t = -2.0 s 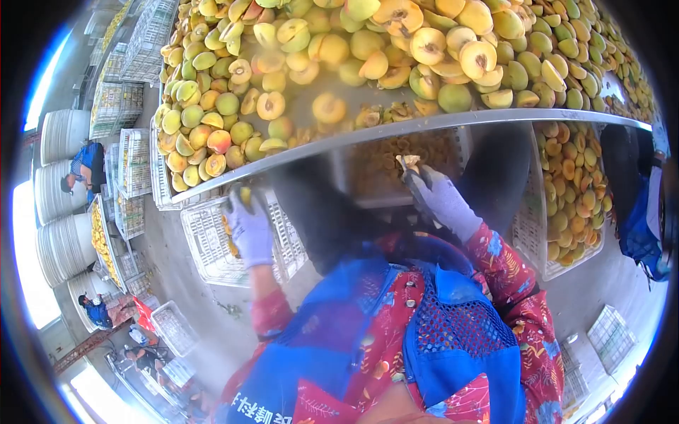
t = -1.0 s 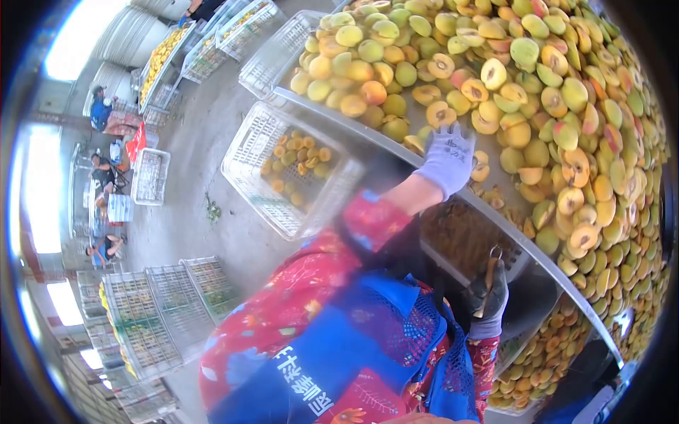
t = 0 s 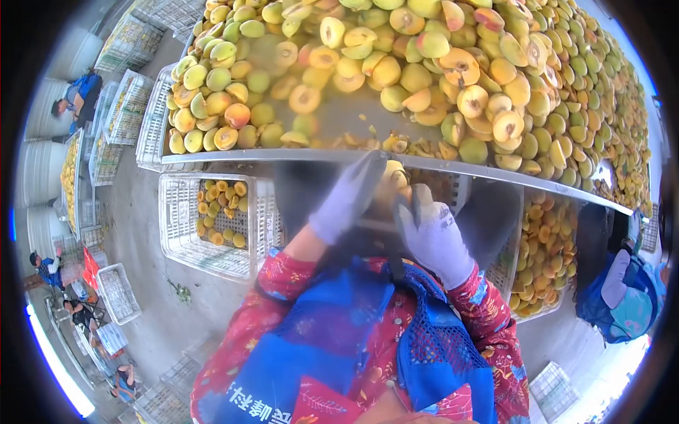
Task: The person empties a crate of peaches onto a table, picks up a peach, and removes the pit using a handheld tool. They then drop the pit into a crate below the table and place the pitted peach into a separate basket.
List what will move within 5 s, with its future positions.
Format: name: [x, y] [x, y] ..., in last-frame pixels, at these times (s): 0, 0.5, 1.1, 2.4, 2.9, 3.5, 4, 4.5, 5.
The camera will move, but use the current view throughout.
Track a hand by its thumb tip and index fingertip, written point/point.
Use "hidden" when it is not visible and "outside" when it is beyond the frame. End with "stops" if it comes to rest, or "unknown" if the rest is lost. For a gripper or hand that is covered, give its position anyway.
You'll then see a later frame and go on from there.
pitting tool with metal loop: [404, 201] [406, 213] [444, 209] [401, 210] [436, 204] [399, 196] [401, 206] stops
yellow peach half: [393, 176] [396, 191] [332, 194] hidden hidden hidden hidden hidden hidden
yellow-green peach half: [295, 139] [295, 139] [295, 139] [390, 184] hidden hidden hidden hidden hidden
green-skinned peach half: [306, 125] [306, 125] [306, 125] [306, 125] [306, 125] [355, 158] [384, 188] [388, 190] [391, 189]
left hand: [377, 178]/[382, 158] [391, 184]/[391, 172] [328, 186]/[319, 166] [390, 196]/[380, 166] [280, 183]/[260, 166] [342, 157]/[341, 141] [393, 193]/[391, 177] [392, 197]/[385, 170] [400, 189]/[393, 173]
right hand: [403, 213]/[408, 203] [397, 221]/[395, 228] [448, 194]/[443, 216] [397, 218]/[392, 224] [442, 191]/[432, 214] [400, 222]/[394, 208] [400, 231]/[395, 210] [397, 239]/[398, 206] [401, 239]/[402, 206]

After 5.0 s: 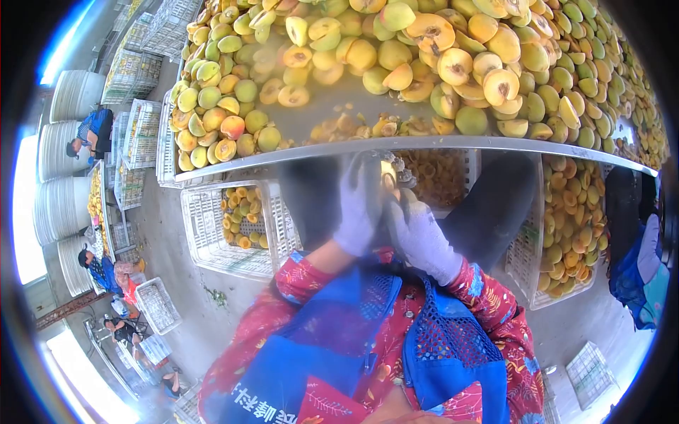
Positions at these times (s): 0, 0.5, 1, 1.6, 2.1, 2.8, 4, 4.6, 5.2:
pitting tool with metal loop: [394, 192] [408, 213] [412, 203] [398, 208] [415, 196] [407, 202] [414, 210] [398, 207] [401, 204]
green-skinned peach half: [387, 175] [399, 175] [387, 185] [390, 190] [398, 176] [401, 183] [406, 185] [395, 184] hidden
yellow peach half: [294, 96] [294, 96] [294, 96] [294, 96] [294, 96] [294, 96] [294, 96] [294, 96] [327, 127]
left hand: [387, 175]/[379, 158] [395, 179]/[395, 157] [390, 190]/[390, 165] [388, 194]/[384, 174] [390, 175]/[401, 158] [403, 186]/[397, 161] [409, 193]/[408, 174] [396, 179]/[390, 169] [287, 103]/[278, 81]
right hand: [394, 227]/[389, 192] [397, 235]/[394, 207] [403, 231]/[400, 204] [387, 244]/[389, 210] [408, 222]/[405, 199] [398, 229]/[397, 206] [421, 196]/[410, 205] [410, 193]/[402, 214] [404, 186]/[392, 206]

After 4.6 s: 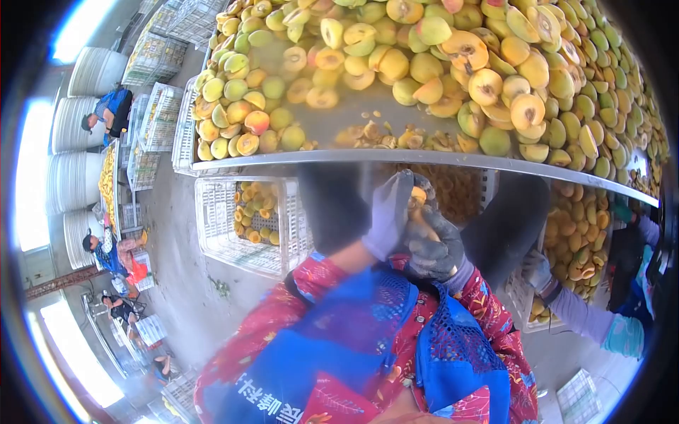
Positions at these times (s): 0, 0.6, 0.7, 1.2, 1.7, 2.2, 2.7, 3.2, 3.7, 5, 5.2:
pitting tool with metal loop: [418, 220] [421, 217] [427, 217] [415, 202] [419, 213] [423, 223] [437, 207] [439, 216] [466, 214] [443, 205] [447, 208]
yellow peach half: [321, 98] [353, 132] [359, 139] [396, 183] [409, 193] [421, 201] [370, 192] hidden hidden hidden hidden
orange-yellow peach half: [429, 91] [429, 91] [429, 91] [429, 91] [429, 91] [429, 91] [429, 91] [429, 91] [429, 89] [437, 182] [440, 187]
left hand: [419, 193]/[414, 182] [316, 105]/[308, 81] [327, 101]/[319, 82] [394, 172]/[400, 163] [415, 195]/[415, 174] [427, 197]/[431, 190] [371, 188]/[366, 164] [425, 207]/[432, 190] [425, 103]/[421, 91] [423, 184]/[420, 162] [426, 191]/[426, 166]
right hand: [431, 208]/[421, 228] [426, 201]/[412, 219] [425, 207]/[415, 220] [407, 232]/[411, 211] [413, 248]/[405, 231] [414, 220]/[406, 232] [426, 221]/[434, 213] [438, 215]/[417, 223] [475, 200]/[460, 217] [433, 230]/[428, 214] [438, 221]/[430, 223]

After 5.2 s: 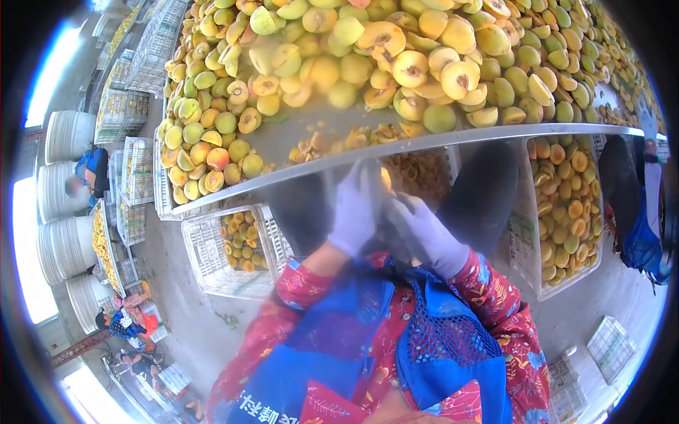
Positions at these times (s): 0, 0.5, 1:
pitting tool with metal loop: [394, 196] [401, 225] [403, 233]
orange-yellow peach half: [384, 178] [387, 185] [390, 192]
left hand: [374, 186]/[369, 161] [377, 190]/[375, 170] [389, 201]/[392, 184]
right hand: [387, 211]/[381, 215] [390, 208]/[384, 223] [394, 214]/[385, 229]

